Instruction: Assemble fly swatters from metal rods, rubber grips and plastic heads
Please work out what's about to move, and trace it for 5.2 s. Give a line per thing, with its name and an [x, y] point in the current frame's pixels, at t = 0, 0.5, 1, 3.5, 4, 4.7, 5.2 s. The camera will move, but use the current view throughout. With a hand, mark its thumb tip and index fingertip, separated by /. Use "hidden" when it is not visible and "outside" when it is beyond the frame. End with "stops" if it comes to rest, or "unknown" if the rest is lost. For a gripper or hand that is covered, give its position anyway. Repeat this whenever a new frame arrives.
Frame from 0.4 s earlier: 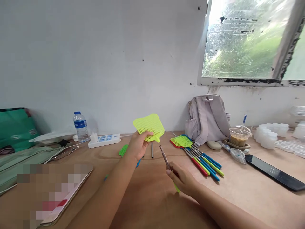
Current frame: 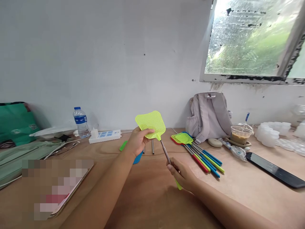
lime-yellow swatter head: [151, 124] [150, 124] [152, 123] [183, 138] stops
green rubber grip: [119, 169] [119, 169] [119, 169] [119, 169] [119, 169] [119, 169] [126, 168]
silver metal rod: [153, 147] [153, 147] [153, 147] [153, 147] [153, 147] [156, 152] [164, 156]
right hand: [168, 167]/[170, 170] [167, 167]/[169, 170] [169, 166]/[168, 170] [154, 162]/[153, 157] [155, 162]/[151, 155] [163, 158]/[164, 160] [169, 164]/[172, 166]

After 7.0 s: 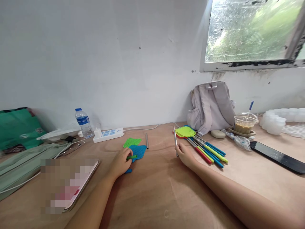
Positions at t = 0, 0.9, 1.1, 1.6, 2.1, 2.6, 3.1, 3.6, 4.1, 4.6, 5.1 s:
green swatter head: [132, 142] [132, 142] [132, 142] [132, 142] [132, 142] [132, 142] [126, 148] [124, 148] [115, 145] [129, 136] [133, 138]
green rubber grip: [132, 157] [148, 151] [162, 161] [167, 165] [163, 169] [165, 170] [164, 171] [166, 170] [170, 172] [170, 173] [166, 170]
silver metal rod: [176, 141] [180, 142] [182, 140] [181, 139] [167, 144] [173, 147] [169, 150] [170, 146] [175, 147] [171, 148] [153, 154]
left hand: [128, 159]/[132, 158] [149, 153]/[144, 146] [165, 164]/[162, 153] [170, 172]/[170, 161] [155, 167]/[160, 161] [122, 154]/[128, 147] [120, 155]/[120, 148] [117, 155]/[117, 153] [113, 149]/[117, 147] [122, 147]/[123, 147] [134, 146]/[134, 147]
right hand: [176, 147]/[179, 151] [170, 149]/[173, 148] [173, 144]/[177, 142] [172, 149]/[170, 146] [164, 160]/[161, 162] [172, 153]/[166, 152] [167, 158]/[166, 159] [167, 156]/[169, 159] [172, 155]/[171, 159] [168, 157]/[169, 161] [163, 170]/[162, 168]

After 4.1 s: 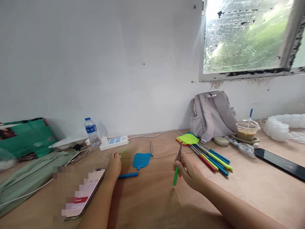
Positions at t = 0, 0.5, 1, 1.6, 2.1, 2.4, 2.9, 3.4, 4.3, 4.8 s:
green swatter head: [122, 153] [135, 144] [139, 146] [135, 149] [135, 150] [137, 151] [139, 148] [162, 135] [189, 138] [189, 138]
green rubber grip: [176, 175] [176, 177] [173, 176] [173, 177] [174, 179] [174, 178] [174, 177] [187, 156] hidden hidden
blue rubber grip: [128, 176] [128, 176] [128, 176] [128, 176] [128, 176] [128, 176] [128, 176] [128, 176] [140, 166] [146, 161]
silver metal rod: [180, 154] [175, 155] [159, 161] [157, 165] [158, 167] [159, 167] [160, 166] [176, 148] hidden hidden
left hand: [120, 156]/[123, 154] [128, 154]/[129, 155] [140, 153]/[141, 154] [146, 155]/[146, 154] [147, 158]/[148, 158] [151, 158]/[151, 157] [153, 157]/[153, 157] [142, 161]/[142, 158] unknown
right hand: [177, 162]/[176, 166] [173, 164]/[174, 167] [169, 177]/[168, 175] [169, 179]/[168, 180] [170, 180]/[167, 180] [169, 179]/[168, 180] [168, 177]/[165, 174] [182, 154]/[181, 154] [180, 160]/[177, 157] [153, 158]/[151, 156]

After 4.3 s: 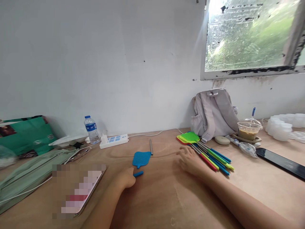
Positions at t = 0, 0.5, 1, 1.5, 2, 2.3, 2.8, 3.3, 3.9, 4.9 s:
blue rubber grip: [137, 165] [145, 160] [145, 158] [153, 165] [161, 167] [160, 167] [159, 170] [158, 170] [161, 171] [161, 171]
silver metal rod: [151, 147] [150, 147] [155, 155] [155, 154] [170, 144] [172, 143] [162, 145] [156, 148] [170, 149] [167, 154]
right hand: [180, 159]/[177, 156] [152, 157]/[151, 154] [164, 161]/[164, 158] [170, 160]/[166, 161] [166, 153]/[164, 153] [165, 156]/[163, 155] [162, 159]/[161, 161] [159, 169]/[157, 160] [167, 159]/[164, 166] [165, 162]/[162, 167]

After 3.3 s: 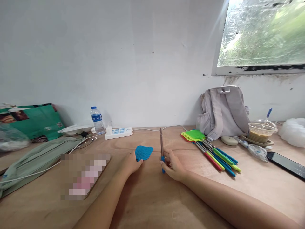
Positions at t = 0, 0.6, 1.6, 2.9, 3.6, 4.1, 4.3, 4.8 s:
blue swatter head: [144, 153] [144, 152] [144, 152] [128, 140] [125, 139] [128, 140] [130, 140] [131, 142]
silver metal rod: [162, 142] [176, 144] [173, 149] [154, 150] [149, 154] [151, 155] [152, 155] [153, 157]
left hand: [141, 160]/[137, 158] [140, 159]/[138, 161] [139, 159]/[138, 159] [136, 140]/[136, 144] [138, 145]/[139, 147] [142, 147]/[141, 150] [142, 147]/[143, 151] [145, 150]/[142, 157]
right hand: [162, 163]/[160, 154] [171, 154]/[168, 161] [169, 157]/[166, 162] [158, 162]/[159, 167] [157, 164]/[160, 170] [158, 164]/[161, 171] [158, 164]/[159, 167] [162, 166]/[159, 161]

